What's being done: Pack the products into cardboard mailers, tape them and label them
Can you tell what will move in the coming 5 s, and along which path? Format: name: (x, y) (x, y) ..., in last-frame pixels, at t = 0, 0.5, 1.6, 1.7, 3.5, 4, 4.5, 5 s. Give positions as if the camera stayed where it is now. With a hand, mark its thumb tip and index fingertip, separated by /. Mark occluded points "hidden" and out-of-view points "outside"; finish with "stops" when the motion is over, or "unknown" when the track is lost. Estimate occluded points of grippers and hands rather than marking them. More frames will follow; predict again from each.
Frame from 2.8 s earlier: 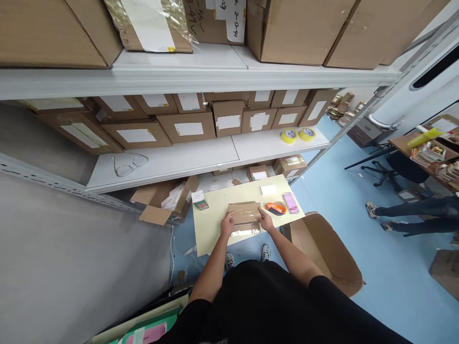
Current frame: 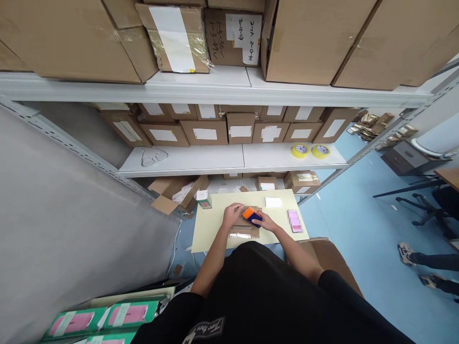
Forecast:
small cardboard mailer box: (242, 226) (242, 226) (242, 226) (242, 221) (248, 217) (248, 218) (247, 215) (244, 216)
orange and blue tape dispenser: (252, 217) (248, 214) (243, 215) (243, 215) (277, 220) (281, 225) stops
left hand: (242, 206)/(244, 206) (229, 210)/(232, 211) (229, 219)/(225, 211) (232, 221)/(229, 208) (234, 222)/(233, 209) (239, 216)/(234, 209) (234, 208)/(228, 207) (234, 228)/(230, 216)
right hand: (252, 220)/(252, 216) (246, 214)/(252, 215) (240, 214)/(247, 215) (239, 214)/(247, 215) (275, 221)/(278, 223) (255, 217)/(261, 215) (264, 207)/(264, 210) (256, 226)/(259, 217)

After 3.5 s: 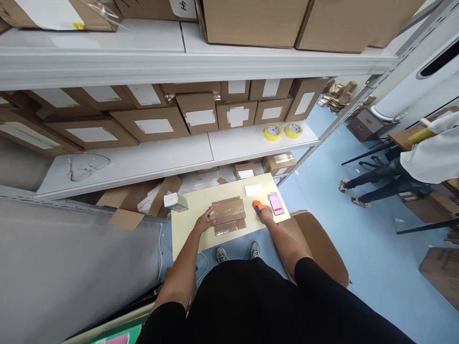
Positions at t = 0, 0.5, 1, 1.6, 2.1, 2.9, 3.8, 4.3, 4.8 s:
small cardboard mailer box: (228, 214) (228, 216) (226, 213) (224, 214) (225, 210) (226, 210) (229, 212) (232, 220) (214, 319)
left hand: (215, 221)/(212, 208) (219, 214)/(213, 207) (212, 207)/(206, 206) (216, 226)/(211, 215) (223, 227)/(210, 211) (221, 218)/(223, 212) (224, 231)/(224, 228) (229, 237)/(227, 232) (223, 311)/(218, 308)
right hand: (257, 211)/(260, 211) (237, 211)/(243, 207) (244, 200)/(245, 202) (239, 220)/(241, 210) (243, 221)/(241, 207) (236, 215)/(234, 207) (239, 213)/(236, 197) (239, 207)/(235, 196) (197, 279)/(185, 269)

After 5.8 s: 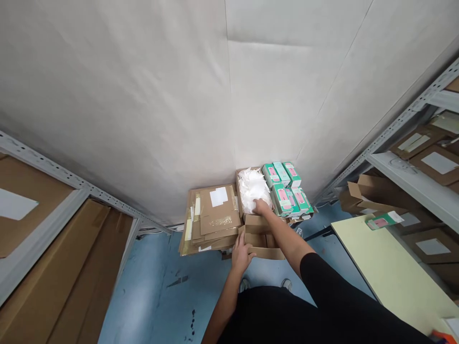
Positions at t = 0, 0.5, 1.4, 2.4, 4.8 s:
small cardboard mailer box: (263, 240) (262, 236) (300, 233) (432, 277) (413, 256)
green and white product box: (384, 221) (384, 221) (384, 221) (384, 221) (407, 260)
white padding sheet: hidden (261, 200) (300, 233) (423, 271) hidden
left hand: (254, 254)/(253, 249) (255, 252)/(254, 247) (290, 250)/(289, 245) (395, 267)/(398, 266) (397, 242)/(411, 236)
right hand: (253, 212)/(253, 201) (260, 202)/(256, 198) (303, 237)/(303, 220) outside (430, 275)/(452, 273)

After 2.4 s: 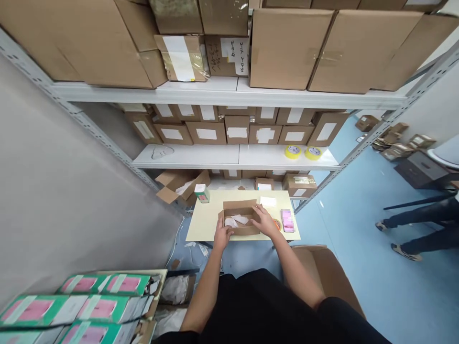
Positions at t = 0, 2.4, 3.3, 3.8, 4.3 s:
small cardboard mailer box: (240, 218) (231, 208) (235, 210) (207, 251) outside
green and white product box: (202, 193) (234, 204) (237, 213) (210, 253) outside
left hand: (232, 232)/(232, 229) (220, 211)/(221, 195) (229, 225)/(230, 223) (210, 274)/(211, 271) outside
right hand: (252, 220)/(251, 206) (241, 210)/(243, 196) (249, 212)/(248, 198) (218, 238)/(211, 227) outside

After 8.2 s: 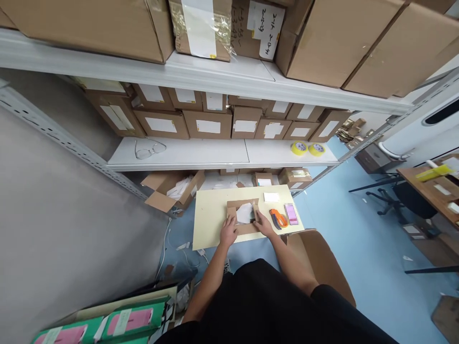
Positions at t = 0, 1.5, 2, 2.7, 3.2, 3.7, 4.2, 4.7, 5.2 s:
orange and blue tape dispenser: (278, 219) (278, 219) (274, 214) (268, 206) (261, 211) (261, 213) (261, 214) (259, 212) (259, 211)
left hand: (236, 231)/(235, 217) (238, 222)/(233, 213) (242, 220)/(238, 212) (245, 222)/(241, 213) (246, 223)/(242, 213) (255, 205)/(255, 205) (257, 205)/(256, 208) (252, 204)/(253, 206) (234, 202)/(235, 202)
right hand: (255, 222)/(256, 210) (263, 215)/(263, 205) unknown

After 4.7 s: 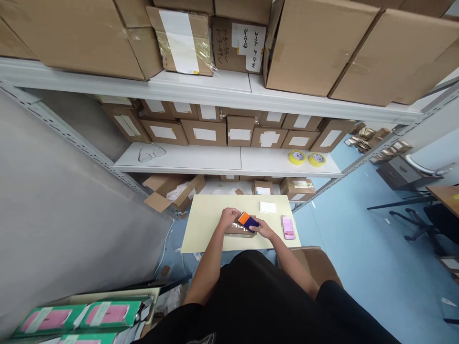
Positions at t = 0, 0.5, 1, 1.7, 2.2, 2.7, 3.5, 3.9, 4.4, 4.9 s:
small cardboard mailer box: (239, 228) (239, 228) (239, 228) (239, 228) (239, 226) (239, 224) (239, 222) (226, 222) (255, 225) (240, 222)
orange and blue tape dispenser: (248, 222) (247, 220) (248, 224) (247, 223) (246, 223) (250, 224) (259, 222) (226, 216) (270, 226) (257, 223)
left hand: (239, 213)/(241, 215) (222, 209)/(224, 209) (210, 220)/(213, 220) (217, 224)/(219, 225) (223, 222)/(221, 225) unknown
right hand: (250, 227)/(248, 223) (250, 222)/(254, 224) (249, 224)/(252, 223) (248, 224)/(252, 225) (247, 223)/(250, 222) (248, 225)/(257, 223) (257, 222)/(266, 225) (223, 217)/(233, 213) (268, 226)/(277, 228) (255, 223)/(263, 226)

